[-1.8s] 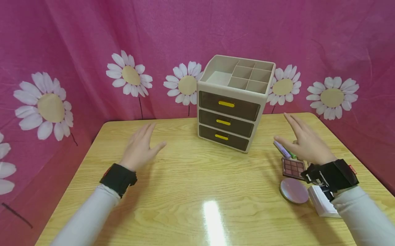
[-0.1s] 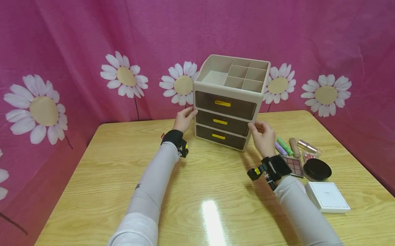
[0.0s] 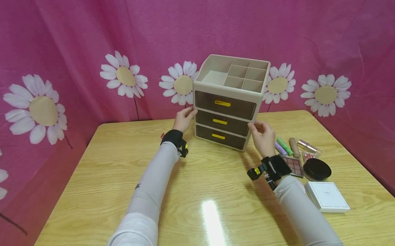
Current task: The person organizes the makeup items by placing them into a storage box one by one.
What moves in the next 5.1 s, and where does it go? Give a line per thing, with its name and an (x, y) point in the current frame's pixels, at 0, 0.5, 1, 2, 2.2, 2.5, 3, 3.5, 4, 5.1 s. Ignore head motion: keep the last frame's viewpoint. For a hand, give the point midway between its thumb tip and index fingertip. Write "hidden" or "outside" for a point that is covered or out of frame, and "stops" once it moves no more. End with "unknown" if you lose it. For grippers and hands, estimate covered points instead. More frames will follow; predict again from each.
beige makeup storage box: (229, 102) (226, 102) (219, 103) (207, 102) stops
left hand: (198, 109) (196, 111) (191, 115) (181, 119) (181, 120) (181, 120) (174, 120) (180, 124) stops
right hand: (251, 124) (251, 123) (246, 121) (236, 118) (236, 118) (236, 118) (235, 118) (236, 118) (236, 118) (206, 108)

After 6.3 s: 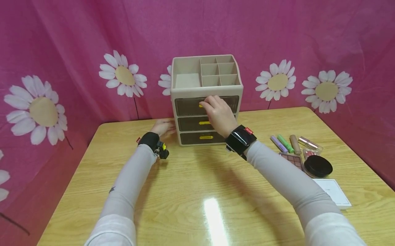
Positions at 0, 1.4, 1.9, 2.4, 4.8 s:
translucent drawer with yellow handle: (207, 105) (212, 123) stops
white square box: (333, 193) (333, 193) (333, 193) (333, 193) (324, 193)
right hand: (207, 107) (211, 131) (211, 136) (209, 137) (317, 186)

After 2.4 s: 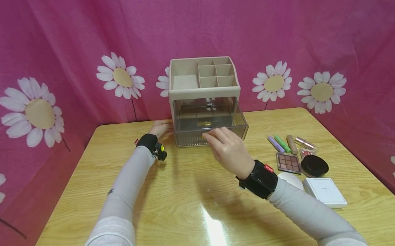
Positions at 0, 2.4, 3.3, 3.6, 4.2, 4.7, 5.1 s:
white square box: (326, 192) (321, 191) (320, 171) (320, 165) (268, 108) (230, 99) (210, 101)
right hand: (207, 138) (314, 185) unknown

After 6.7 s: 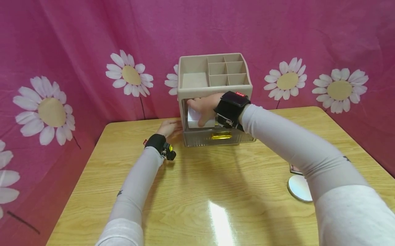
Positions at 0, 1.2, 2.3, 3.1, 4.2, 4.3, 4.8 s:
right hand: (195, 115) (198, 119) (197, 113) (256, 99) (298, 159) (299, 165) (292, 183)

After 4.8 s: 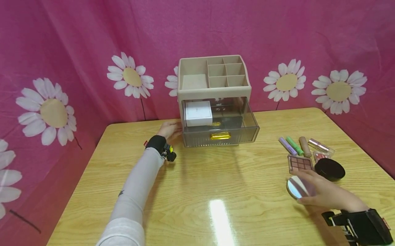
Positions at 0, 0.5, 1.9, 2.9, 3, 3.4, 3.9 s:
round mirrored compact: (301, 189) (301, 189) (300, 172) (268, 105) (263, 103) (240, 100) (226, 106)
right hand: (290, 183) (290, 186) (290, 171) (260, 110) (255, 109) (236, 106) (224, 112)

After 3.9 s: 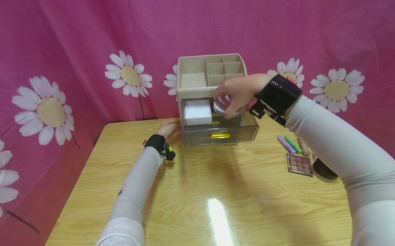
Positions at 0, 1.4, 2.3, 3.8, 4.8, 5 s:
round mirrored compact: (226, 105) (223, 115) (222, 114) (224, 111) stops
right hand: (224, 111) (226, 122) (223, 116) (221, 107) (306, 120) (316, 128)

